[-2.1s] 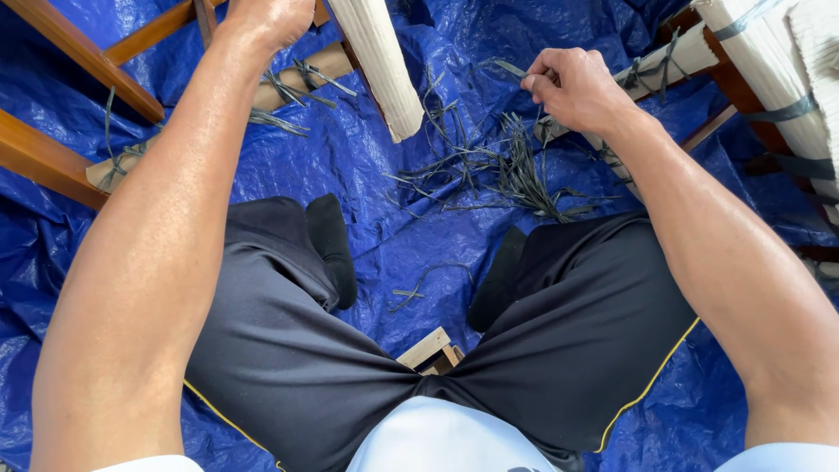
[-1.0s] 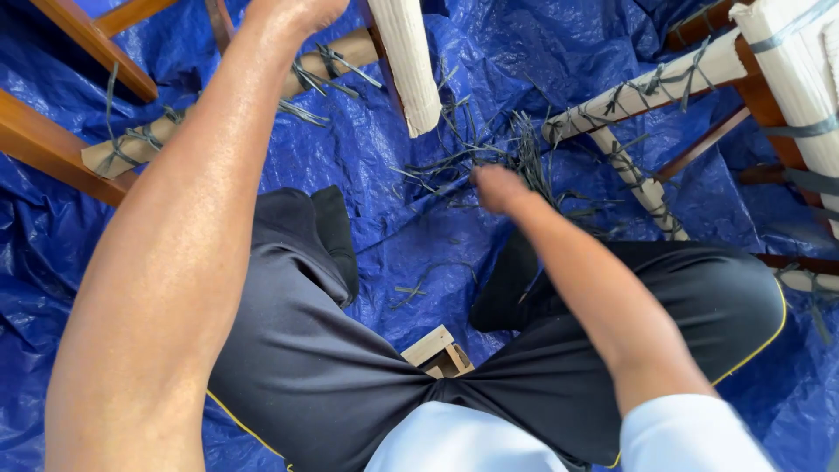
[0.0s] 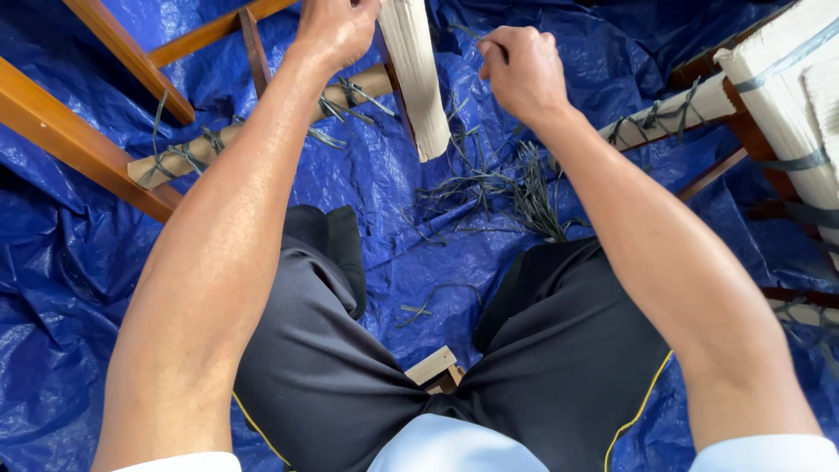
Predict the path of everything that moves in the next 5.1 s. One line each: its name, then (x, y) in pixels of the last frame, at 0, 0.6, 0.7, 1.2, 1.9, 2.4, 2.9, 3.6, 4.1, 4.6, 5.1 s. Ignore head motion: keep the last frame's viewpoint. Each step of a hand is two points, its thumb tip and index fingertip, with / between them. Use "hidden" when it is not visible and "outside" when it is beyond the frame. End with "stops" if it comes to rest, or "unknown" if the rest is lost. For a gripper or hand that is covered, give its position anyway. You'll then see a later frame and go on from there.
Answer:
grey plastic tie string: (472, 35) hidden hidden hidden hidden (388, 67) (381, 72) (386, 61) (390, 53) (391, 59) (381, 69)
left hand: outside outside outside (376, 63)/(388, 22) (344, 65)/(346, 69) (368, 83)/(363, 89) (358, 98)/(358, 100) (395, 65)/(387, 70) (368, 60)/(384, 43) (369, 68)/(376, 53) (379, 78)/(373, 68)
right hand: (486, 45)/(482, 53) (404, 56)/(413, 54) (390, 67)/(416, 55) (382, 75)/(409, 54) (376, 76)/(437, 40) (403, 68)/(403, 62) (389, 80)/(387, 71) (393, 76)/(385, 61) (388, 64)/(381, 60) (390, 64)/(384, 54) (390, 81)/(390, 65)

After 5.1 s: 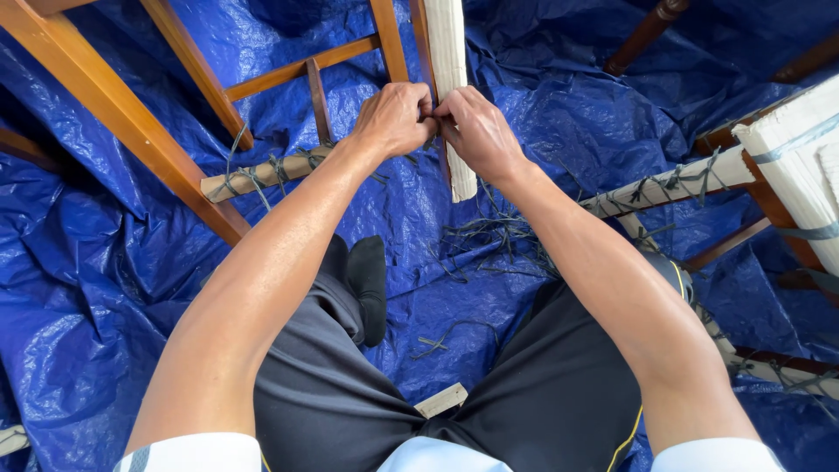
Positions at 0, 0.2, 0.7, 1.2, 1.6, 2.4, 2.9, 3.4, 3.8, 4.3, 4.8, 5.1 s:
grey plastic tie string: (431, 117) (433, 115) (430, 107) (452, 110) (458, 102) (454, 96) (449, 105) (440, 116) (438, 123) (426, 106) (432, 103) (436, 107)
left hand: (428, 124)/(424, 115) (432, 108)/(426, 125) (424, 103)/(419, 110) (433, 105)/(421, 104) (450, 114)/(445, 108) (447, 107)/(437, 104) (447, 115)/(442, 104) (431, 118)/(425, 107) (413, 114)/(410, 109) (423, 121)/(414, 119) (431, 101)/(421, 88) (423, 120)/(419, 115)
right hand: (439, 128)/(441, 115) (440, 126)/(446, 116) (446, 123)/(454, 116) (467, 113)/(477, 112) (464, 120)/(476, 109) (461, 175)/(450, 183) (487, 147)/(483, 133) (450, 125)/(447, 117) (454, 128)/(447, 116) (445, 106)/(439, 98) (438, 114)/(434, 107) (440, 105)/(442, 105)

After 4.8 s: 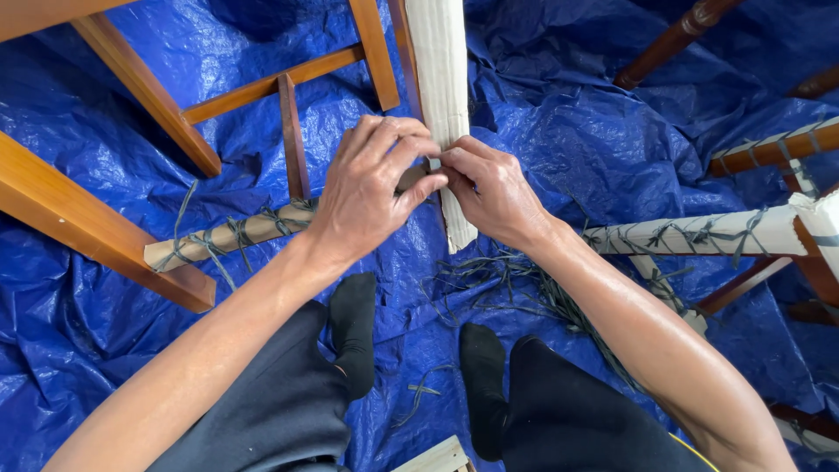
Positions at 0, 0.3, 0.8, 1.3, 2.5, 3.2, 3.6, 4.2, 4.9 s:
left hand: (436, 173)/(424, 158) (424, 184)/(419, 178) (436, 177)/(439, 155) (438, 171)/(429, 164) (413, 162)/(409, 152) (420, 182)/(405, 151) stops
right hand: (443, 173)/(439, 164) (446, 162)/(448, 161) (456, 179)/(447, 171) (448, 169)/(450, 156) (460, 173)/(469, 163) (490, 233)/(496, 232) (489, 239)/(494, 238) (487, 247)/(491, 245) (504, 200)/(499, 210)

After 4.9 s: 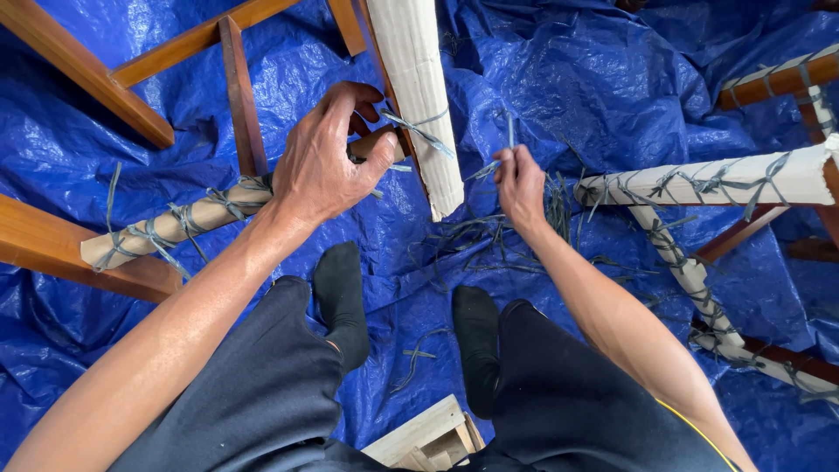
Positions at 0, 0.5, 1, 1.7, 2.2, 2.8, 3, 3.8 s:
grey plastic tie string: (510, 138) (460, 48) (472, 56) (496, 70) (438, 112) (387, 118) (406, 126) (435, 126)
left hand: (394, 137)/(374, 102) (381, 120)/(367, 90) (376, 58)/(376, 54) (372, 74)/(355, 66) (436, 106)/(435, 83) (415, 111)/(406, 97) (387, 105)/(375, 86) (430, 133)/(413, 140)
right hand: (502, 153)/(496, 164) (482, 68)/(476, 67) (457, 66)/(442, 53) (547, 85)/(536, 116) (457, 141)/(460, 159) (436, 116)/(426, 83) (436, 116)/(428, 95) (432, 133)/(416, 100)

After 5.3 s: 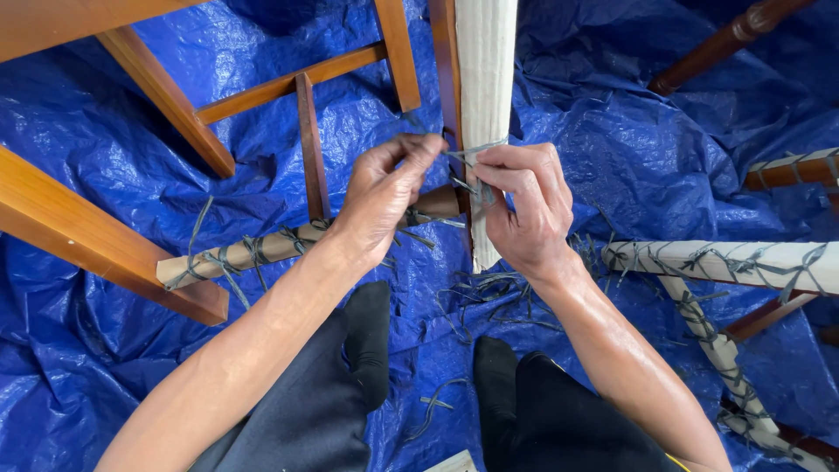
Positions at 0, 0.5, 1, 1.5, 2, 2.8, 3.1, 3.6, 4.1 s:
grey plastic tie string: (469, 151) (472, 150) (475, 159) (479, 163) (476, 159) (465, 153) (449, 145) (454, 157) (463, 150)
left hand: (439, 144)/(449, 159) (425, 132)/(433, 144) (465, 170)/(470, 155) (454, 162)/(453, 124) (450, 158)/(442, 147) (442, 159)/(432, 156) (456, 168)/(441, 167) (478, 161)/(463, 155) (449, 167)/(446, 139)
right hand: (481, 172)/(479, 173) (497, 158)/(510, 165) (471, 162)/(486, 154) (475, 160)/(474, 147) (471, 158)/(474, 147) (472, 152)/(465, 147) (457, 150)/(469, 139) (456, 172)/(449, 145) (460, 158)/(462, 150)

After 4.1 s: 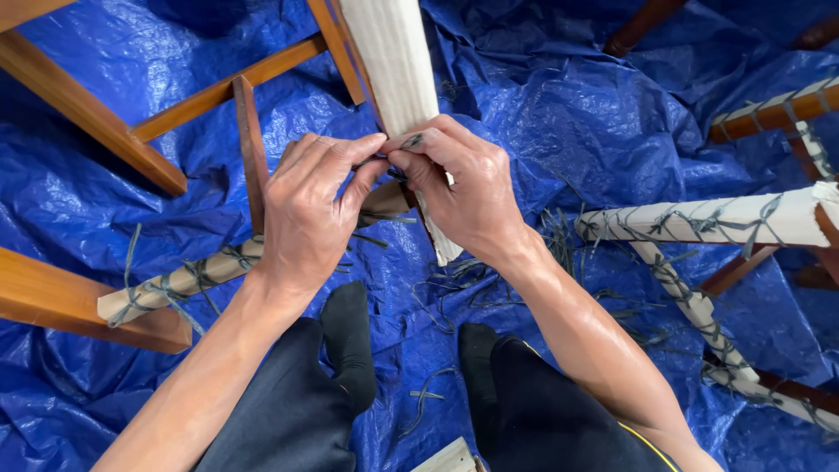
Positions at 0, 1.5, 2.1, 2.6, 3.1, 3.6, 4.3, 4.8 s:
grey plastic tie string: (399, 147) (410, 155) (406, 167) (391, 145) (408, 145) (407, 147) (404, 156) (384, 162)
left hand: (386, 167)/(376, 138) (368, 157)/(372, 150) (398, 168)/(395, 148) (391, 151)/(379, 146) (383, 153)/(365, 143) (389, 159)/(380, 152) (387, 162)/(380, 147) (403, 184)/(382, 188)
right hand: (397, 156)/(397, 148) (412, 150)/(403, 153) (410, 166)/(409, 160) (415, 154)/(410, 139) (441, 140)/(440, 141) (416, 155)/(427, 151) (418, 154)/(415, 154) (411, 154)/(411, 144)

